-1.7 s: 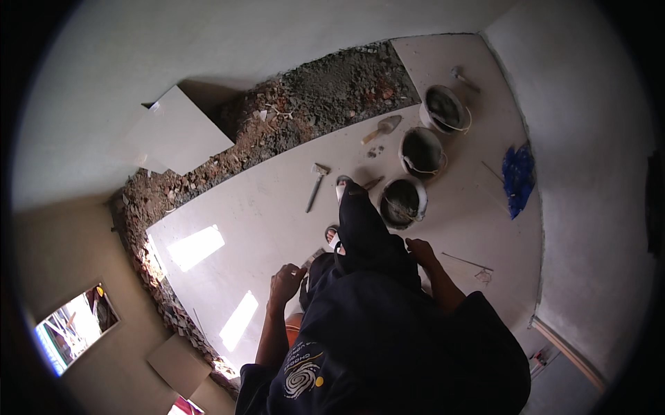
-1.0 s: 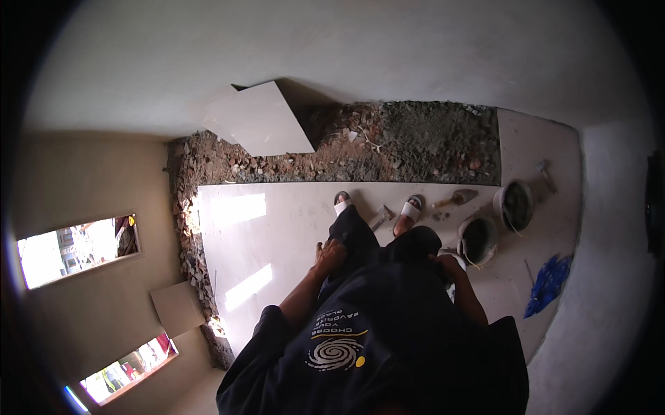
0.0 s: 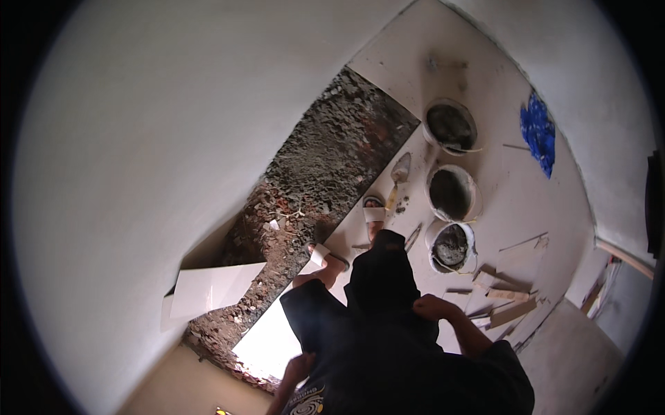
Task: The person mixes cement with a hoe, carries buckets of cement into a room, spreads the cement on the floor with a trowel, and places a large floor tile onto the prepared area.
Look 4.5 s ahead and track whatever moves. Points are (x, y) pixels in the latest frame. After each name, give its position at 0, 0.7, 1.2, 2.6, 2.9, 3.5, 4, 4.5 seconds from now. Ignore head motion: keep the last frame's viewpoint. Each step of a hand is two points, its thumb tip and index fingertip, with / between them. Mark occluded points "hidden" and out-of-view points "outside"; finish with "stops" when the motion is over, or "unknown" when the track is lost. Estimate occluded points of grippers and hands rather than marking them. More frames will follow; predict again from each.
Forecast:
wooden-handled trowel: (399, 176) (399, 176) (432, 181) (504, 125) (488, 105) (504, 119) (487, 127) (382, 105)
white cement bucket with orange rim: (449, 126) (449, 126) (449, 126) (449, 126) (449, 126) (448, 127) (451, 127) (387, 126)
left hand: (315, 357)/(310, 359) (317, 201)/(313, 198) (329, 205)/(327, 198) (307, 184)/(300, 184) (334, 146)/(330, 146) (444, 128)/(442, 129) (423, 142)/(424, 148) (361, 140)/(362, 146)
right hand: (412, 306)/(417, 309) (393, 201)/(404, 199) (426, 209)/(434, 207) (482, 127)/(487, 128) (475, 110)/(476, 108) (487, 122)/(489, 122) (480, 134)/(481, 132) (377, 123)/(378, 120)

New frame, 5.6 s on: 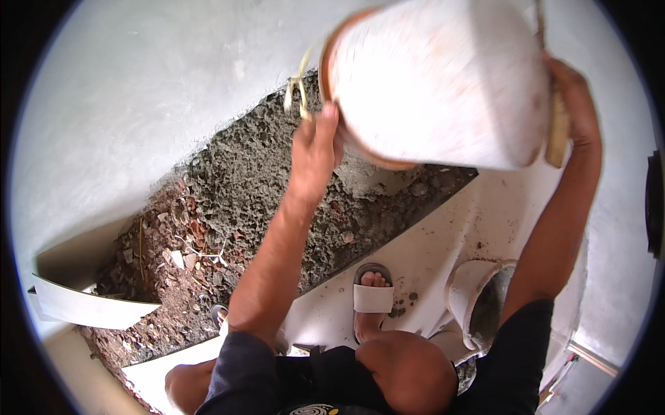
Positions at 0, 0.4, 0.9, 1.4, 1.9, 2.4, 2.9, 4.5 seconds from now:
wooden-handled trowel: (548, 67) (458, 54) (377, 159) (403, 140) (421, 191) (426, 188) (409, 113) (392, 76)
white cement bucket with orange rim: (431, 85) (281, 103) (296, 210) (138, 305) (213, 405) hidden hidden hidden
left hand: (332, 112)/(334, 142) (139, 177)/(169, 166) (212, 234)/(221, 230) (120, 341)/(102, 329) outside (202, 371)/(191, 374) (156, 356)/(139, 358) (157, 358)/(141, 332)
right hand: (542, 57)/(531, 66) (454, 28)/(450, 38) (373, 168)/(378, 178) (407, 138)/(400, 145) (406, 165)/(410, 163) (440, 216)/(454, 211) (422, 121)/(436, 124) (395, 72)/(401, 84)

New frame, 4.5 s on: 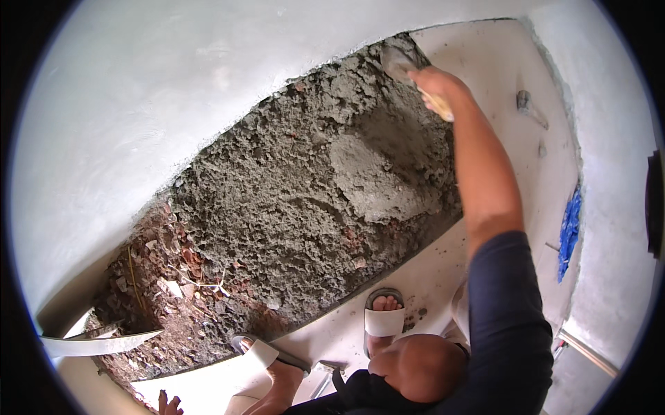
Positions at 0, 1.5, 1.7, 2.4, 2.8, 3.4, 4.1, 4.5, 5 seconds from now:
wooden-handled trowel: (410, 75) (459, 188) (457, 155) (332, 178) (360, 112) (375, 87) (355, 193) (276, 163) (265, 177)
left hand: outside/(167, 397) (183, 399)/(164, 369) (184, 403)/(166, 375) (178, 403)/(167, 379) (182, 413)/(172, 392) outside/(179, 401) outside/(181, 391) outside/(178, 391) outside/(185, 400)
right hand: (416, 71)/(420, 85) (463, 197)/(466, 199) (463, 178)/(472, 179) (335, 211)/(348, 199) (362, 116)/(362, 131) (376, 92)/(381, 107) (345, 211)/(350, 209) (276, 180)/(289, 179) (274, 203)/(284, 193)

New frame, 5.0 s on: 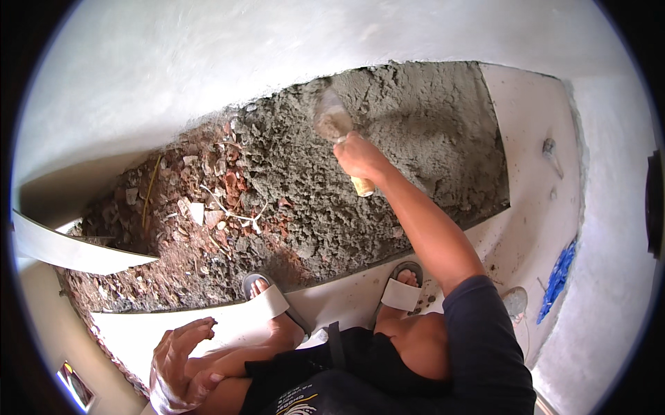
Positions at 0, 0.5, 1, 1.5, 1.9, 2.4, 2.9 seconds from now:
wooden-handled trowel: (339, 133) (406, 101) (435, 105) (448, 150) (481, 127) (488, 189) (467, 189)
left hand: (230, 380)/(202, 326) (238, 383)/(204, 329) (225, 382)/(198, 328) (203, 353)/(198, 322) (229, 370)/(224, 338) (221, 344)/(218, 313) (236, 321)/(237, 292)
right hand: (340, 158)/(350, 153) (418, 116)/(425, 113) (440, 120)/(448, 117) (454, 171)/(462, 170) (482, 148)/(487, 138) (483, 207)/(492, 192) (459, 218)/(469, 205)

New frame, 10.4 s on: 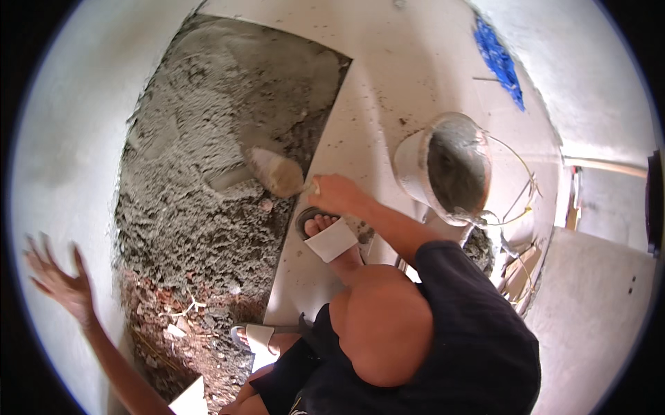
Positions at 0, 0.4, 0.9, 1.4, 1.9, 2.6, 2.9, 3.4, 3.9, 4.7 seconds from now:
wooden-handled trowel: (288, 179) (318, 144) (291, 138) (534, 269) (548, 289) (530, 239) (528, 273) (464, 389) (187, 402) (166, 329)
white cement bucket with white rim: (471, 245) (471, 245) (471, 245) (471, 245) (471, 245) (464, 250) (461, 261) (386, 344) (194, 355) (211, 306)
left hand: (63, 241)/(39, 236) (116, 312)/(98, 307) (106, 285)/(96, 290) (144, 226)/(130, 217) (177, 230)/(164, 218) outside outside outside outside (202, 388)/(211, 377)
right hand: (311, 199)/(317, 184) (336, 172)/(342, 150) (312, 165)/(321, 155) (501, 301)/(509, 295) (534, 305)/(536, 279) (521, 258)/(516, 258) (521, 285)/(516, 287) (458, 412)/(454, 414) outside/(213, 413) (169, 315)/(163, 314)

